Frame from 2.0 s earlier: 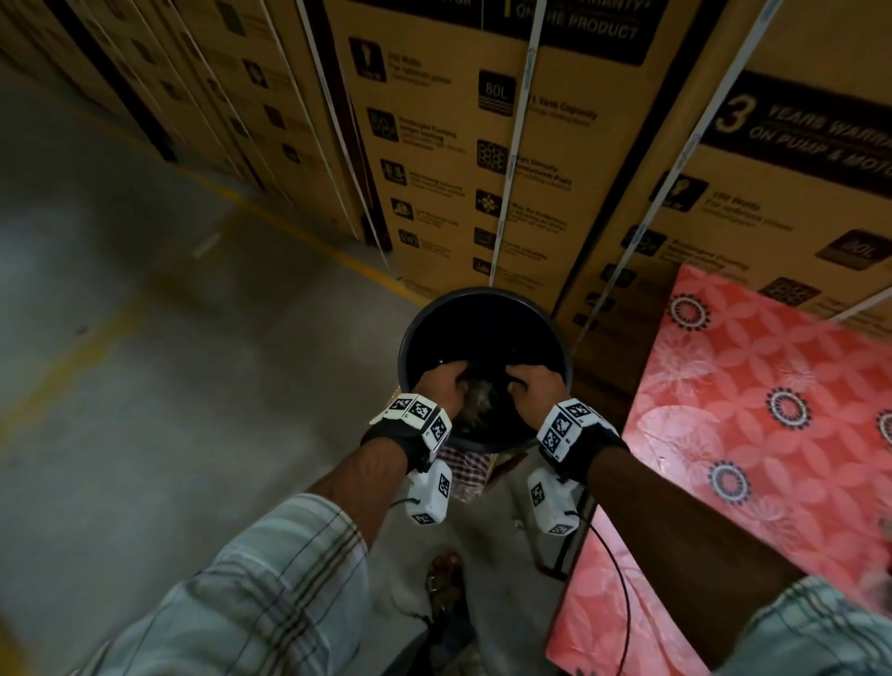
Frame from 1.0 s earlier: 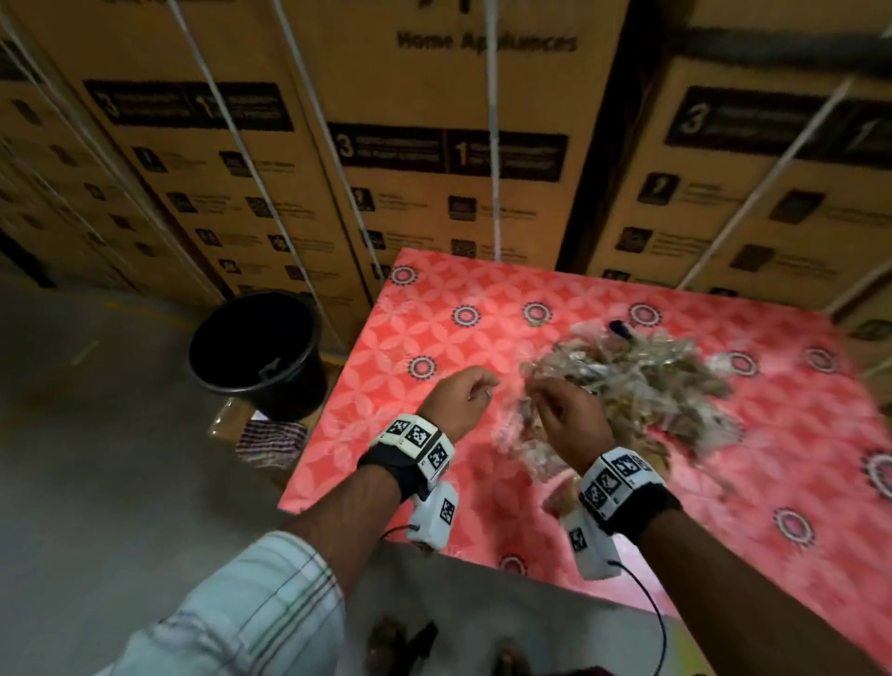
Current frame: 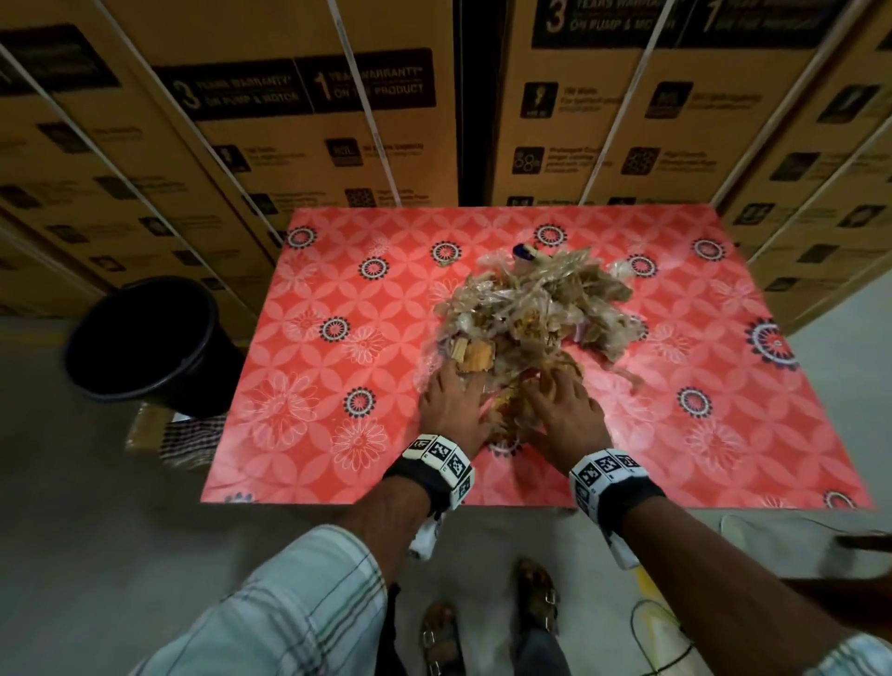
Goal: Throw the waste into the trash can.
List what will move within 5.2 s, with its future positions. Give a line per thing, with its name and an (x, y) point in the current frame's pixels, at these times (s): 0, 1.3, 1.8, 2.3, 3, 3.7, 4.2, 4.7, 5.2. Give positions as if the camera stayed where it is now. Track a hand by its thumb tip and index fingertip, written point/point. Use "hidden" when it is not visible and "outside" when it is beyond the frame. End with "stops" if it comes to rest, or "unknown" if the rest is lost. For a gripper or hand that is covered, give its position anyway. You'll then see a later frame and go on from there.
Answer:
wad of brown paper scraps: (509, 406) (539, 398) (547, 402) (538, 405) (543, 415) (533, 422) (526, 412) (424, 321) (214, 286)
left hand: (492, 414)/(480, 375) (517, 391)/(513, 378) (527, 416)/(532, 397) (537, 412)/(534, 400) (540, 429)/(540, 403) (534, 431)/(543, 429) (527, 425)/(526, 402) (415, 339)/(442, 314) (170, 300)/(185, 270)
right hand: (527, 438)/(529, 394) (550, 421)/(547, 392) (563, 426)/(564, 367) (544, 440)/(545, 395) (557, 435)/(554, 417) (549, 449)/(543, 394) (540, 436)/(533, 394) (440, 347)/(426, 293) (200, 311)/(183, 264)

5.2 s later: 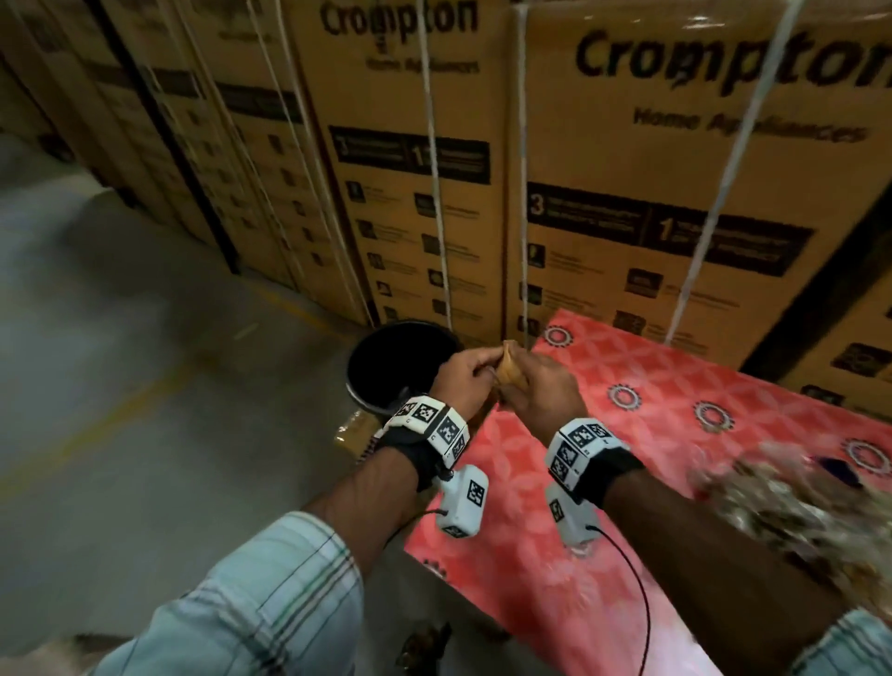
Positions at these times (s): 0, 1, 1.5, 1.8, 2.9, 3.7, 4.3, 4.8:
wad of brown paper scraps: (509, 368) (417, 393) (417, 401) (417, 401) hidden hidden hidden hidden
bunch of clear plastic and brown scraps: (755, 566) (755, 566) (755, 566) (755, 566) (756, 564) (745, 568) (754, 558) (779, 535)
left hand: (491, 375)/(509, 353) (397, 377)/(401, 368) (514, 400)/(523, 381) (645, 500)/(654, 473) (734, 608)/(747, 547) (708, 592)/(741, 544) (758, 601)/(767, 582) (770, 577)/(778, 516)
right hand: (505, 392)/(509, 347) (418, 386)/(416, 356) (565, 445)/(549, 415) (714, 567)/(692, 517) (760, 665)/(754, 581) (739, 632)/(751, 574) (734, 607)/(739, 557) (799, 562)/(788, 550)

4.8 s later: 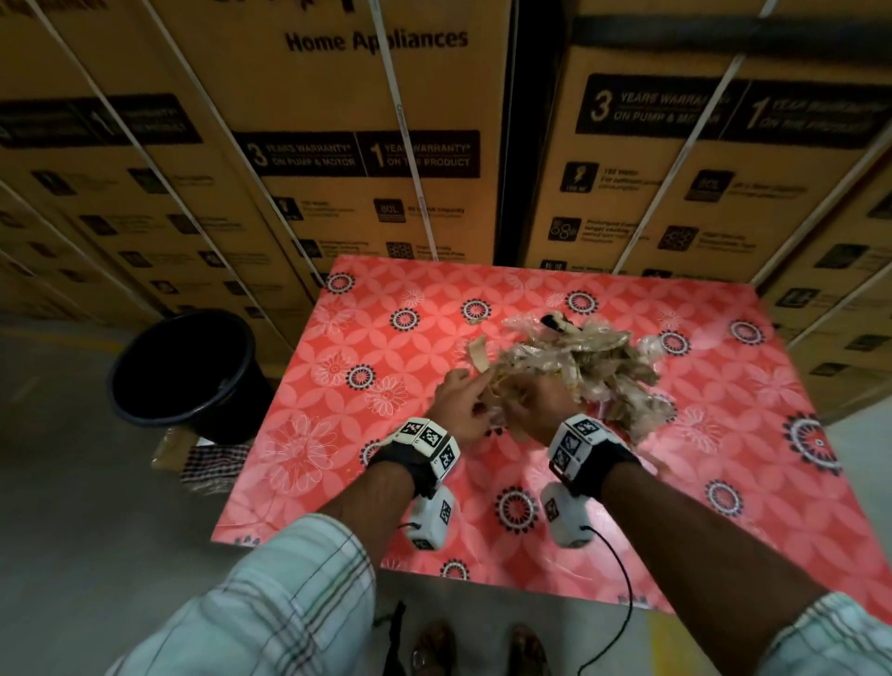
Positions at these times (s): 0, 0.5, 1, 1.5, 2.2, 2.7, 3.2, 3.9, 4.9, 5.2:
bunch of clear plastic and brown scraps: (498, 386) (501, 368) (503, 351) (500, 345) (491, 340) (497, 333) (492, 328) (503, 326) (500, 321) (502, 317)
left hand: (493, 419)/(495, 372) (487, 377)/(508, 346) (499, 355)/(511, 332) (521, 343)/(514, 328) (493, 340)/(484, 313) (505, 342)/(508, 310) (479, 329)/(475, 304) (512, 306)/(492, 296) (491, 319)/(491, 308) (511, 320)/(507, 306)
right hand: (503, 400)/(499, 395) (507, 368)/(506, 354) (520, 370)/(517, 351) (523, 362)/(513, 342) (504, 378)/(513, 326) (484, 380)/(507, 325) (499, 352)/(505, 329) (503, 340)/(494, 331) (535, 269)/(534, 285) (519, 305)/(515, 301)

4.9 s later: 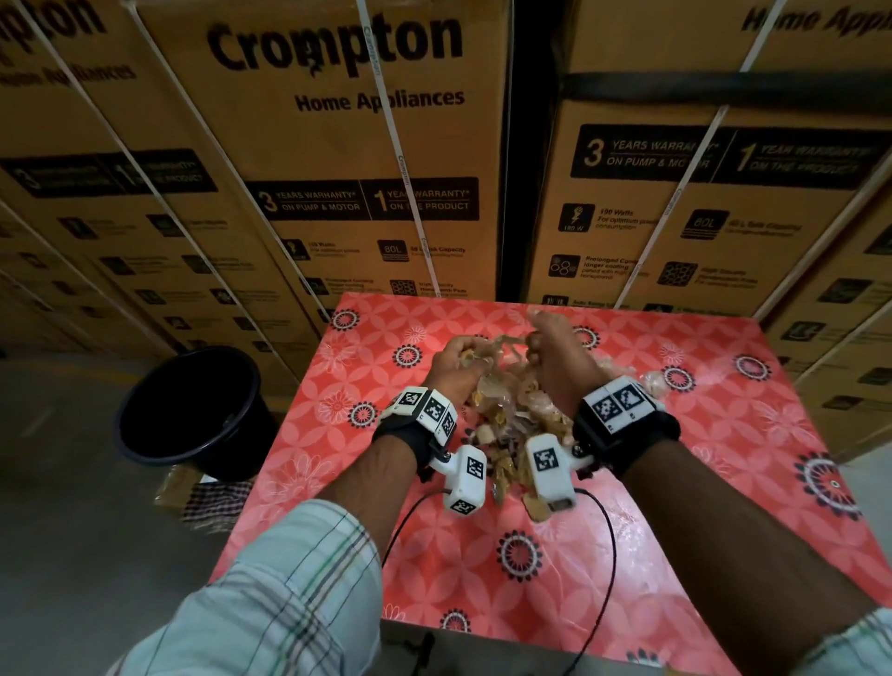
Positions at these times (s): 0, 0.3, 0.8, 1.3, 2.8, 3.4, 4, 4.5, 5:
bunch of clear plastic and brown scraps: (499, 361) (501, 358) (499, 366) (501, 356) (493, 336) (475, 363) (479, 363) (489, 365) (498, 368)
left hand: (489, 359)/(489, 349) (509, 362)/(505, 347) (515, 372)/(505, 359) (508, 364)/(504, 353) (473, 337)/(471, 332) (464, 320)/(486, 343) (461, 354)/(459, 338) (476, 368)/(460, 341) (487, 377)/(487, 362)
right hand: (530, 312)/(530, 327) (516, 346)/(512, 343) (517, 345)/(504, 342) (534, 360)/(518, 334) (494, 332)/(493, 315) (494, 386)/(483, 350) (505, 395)/(508, 360) (506, 375)/(504, 414) (526, 382)/(525, 390)

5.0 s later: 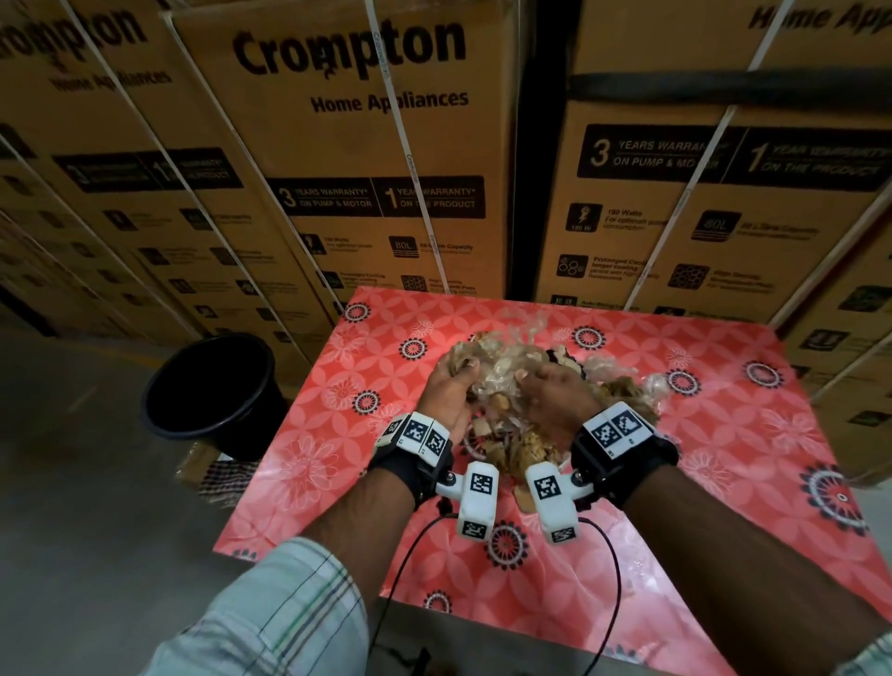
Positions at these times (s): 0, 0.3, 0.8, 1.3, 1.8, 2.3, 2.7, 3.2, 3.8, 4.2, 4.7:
bunch of clear plastic and brown scraps: (496, 362) (483, 362) (446, 381) (324, 379) (222, 376) (235, 396) (246, 402) (233, 402) stops
clump of yellow-brown scraps: hidden hidden hidden hidden hidden hidden hidden hidden (487, 464) (517, 455) (520, 454)
left hand: (478, 367)/(480, 354) (466, 373)/(480, 363) (421, 390)/(440, 361) (281, 390)/(297, 352) (171, 383)/(174, 349) (184, 393)/(180, 376) (195, 396)/(183, 382) (207, 360)/(210, 341) (427, 412)/(438, 391) (492, 446)/(502, 423) (506, 471)/(502, 456)
right hand: (514, 374)/(512, 381) (508, 371)/(495, 371) (473, 401)/(456, 381) (321, 394)/(302, 392) (178, 376)/(172, 365) (192, 386)/(200, 379) (202, 383)/(212, 385) (238, 356)/(229, 342) (466, 422)/(454, 403) (549, 470)/(536, 435) (519, 492)/(525, 449)

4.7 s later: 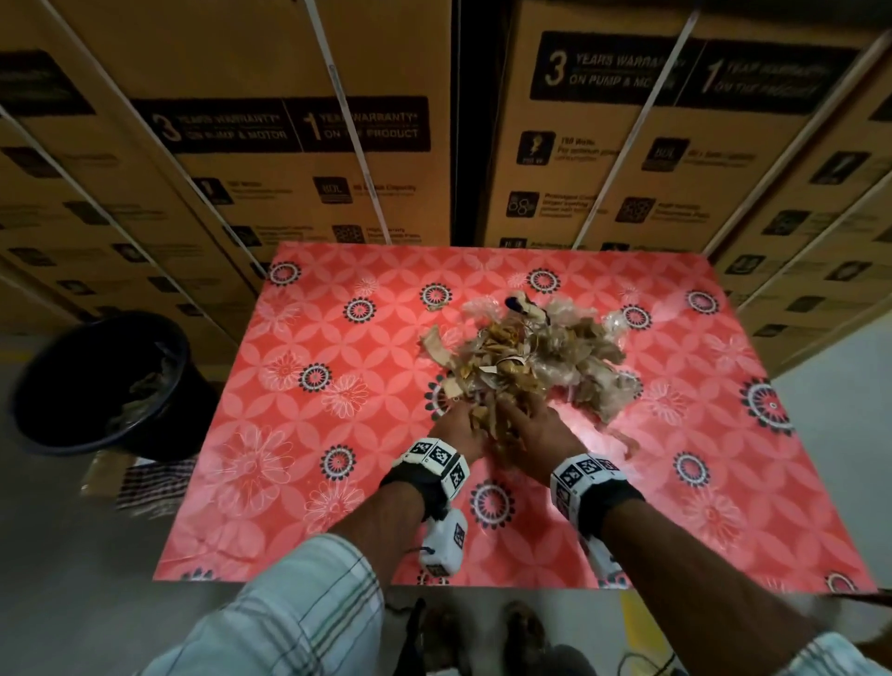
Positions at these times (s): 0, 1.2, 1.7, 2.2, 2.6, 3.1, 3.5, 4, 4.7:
clump of yellow-brown scraps: (498, 411) (543, 355) (556, 272) (571, 231) (539, 247) (540, 268) (519, 279) (406, 307) (31, 366)
left hand: (483, 430)/(476, 415) (533, 375)/(532, 314) (529, 292)/(543, 258) (556, 221)/(556, 205) (535, 249)/(527, 220) (535, 270)/(536, 249) (541, 291)/(522, 259) (400, 316)/(403, 293) (45, 374)/(44, 354)
right hand: (502, 451)/(502, 405) (562, 353)/(534, 330) (570, 270)/(557, 248) (581, 242)/(571, 224) (565, 294)/(546, 219) (559, 287)/(548, 256) (536, 284)/(533, 281) (427, 333)/(402, 277) (69, 377)/(48, 351)

